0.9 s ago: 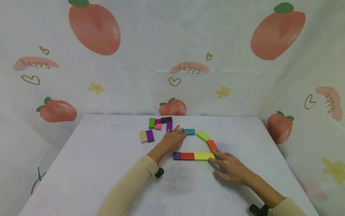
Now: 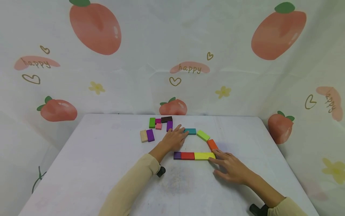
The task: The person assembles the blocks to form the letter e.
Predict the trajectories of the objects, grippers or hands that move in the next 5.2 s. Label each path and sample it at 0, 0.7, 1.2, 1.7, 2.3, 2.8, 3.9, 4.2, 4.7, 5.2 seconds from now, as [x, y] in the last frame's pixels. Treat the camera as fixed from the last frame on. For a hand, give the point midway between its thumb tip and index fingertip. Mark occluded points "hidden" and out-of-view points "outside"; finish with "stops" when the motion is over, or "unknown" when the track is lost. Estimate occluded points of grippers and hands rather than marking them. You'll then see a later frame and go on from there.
purple rectangular block: [170, 126] [170, 126] [170, 126] [170, 126] [170, 126] [171, 131] [177, 136] stops

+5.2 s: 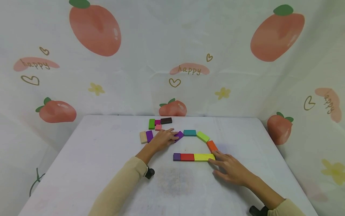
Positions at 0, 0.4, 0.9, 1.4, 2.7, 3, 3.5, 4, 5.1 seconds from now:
purple rectangular block: [150, 136] [150, 136] [150, 136] [150, 137] [156, 140] [160, 143] [165, 145] [168, 147] [170, 147]

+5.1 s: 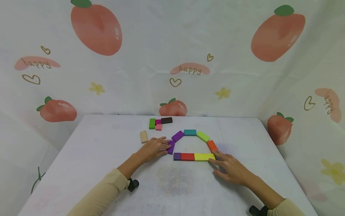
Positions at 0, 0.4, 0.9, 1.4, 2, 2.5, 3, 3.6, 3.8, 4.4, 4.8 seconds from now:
natural wood block: [144, 137] [144, 137] [144, 137] [144, 137] [144, 137] [146, 141] [151, 148] [159, 156] [161, 158] [164, 161] [167, 162]
left hand: [167, 151] [168, 151] [165, 148] [142, 139] [139, 141] [142, 145] [147, 153] [155, 162] [156, 163] [161, 167] [163, 168]

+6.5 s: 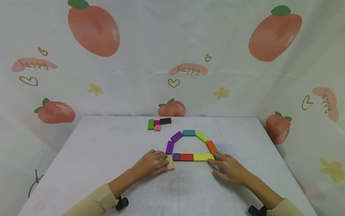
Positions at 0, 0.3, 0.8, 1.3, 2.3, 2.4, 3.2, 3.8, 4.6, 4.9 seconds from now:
green block: [151, 124] [151, 124] [151, 124] [151, 124] [148, 128] [148, 128] [148, 134] [167, 154] [180, 177] [180, 178]
left hand: [167, 168] [167, 168] [158, 145] [149, 129] [146, 132] [146, 132] [142, 133] [161, 151] [175, 174] [174, 179]

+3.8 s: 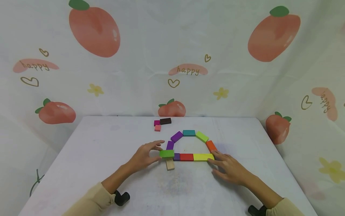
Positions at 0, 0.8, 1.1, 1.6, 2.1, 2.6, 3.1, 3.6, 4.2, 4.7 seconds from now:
green block: [167, 154] [179, 177] stops
left hand: [161, 151] [175, 173] [174, 179] [172, 178] [172, 179] [172, 178] [171, 178] [171, 178] [170, 160] [164, 130]

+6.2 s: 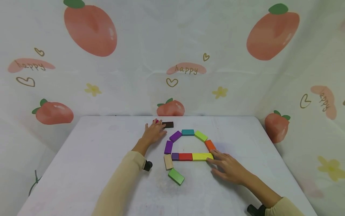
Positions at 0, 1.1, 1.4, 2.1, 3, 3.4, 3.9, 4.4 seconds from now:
dark brown block: [168, 125] [167, 128] [166, 127] [184, 144] [196, 181] [194, 182] stops
left hand: [164, 129] [161, 131] [160, 130] [178, 148] [191, 183] [191, 183] stops

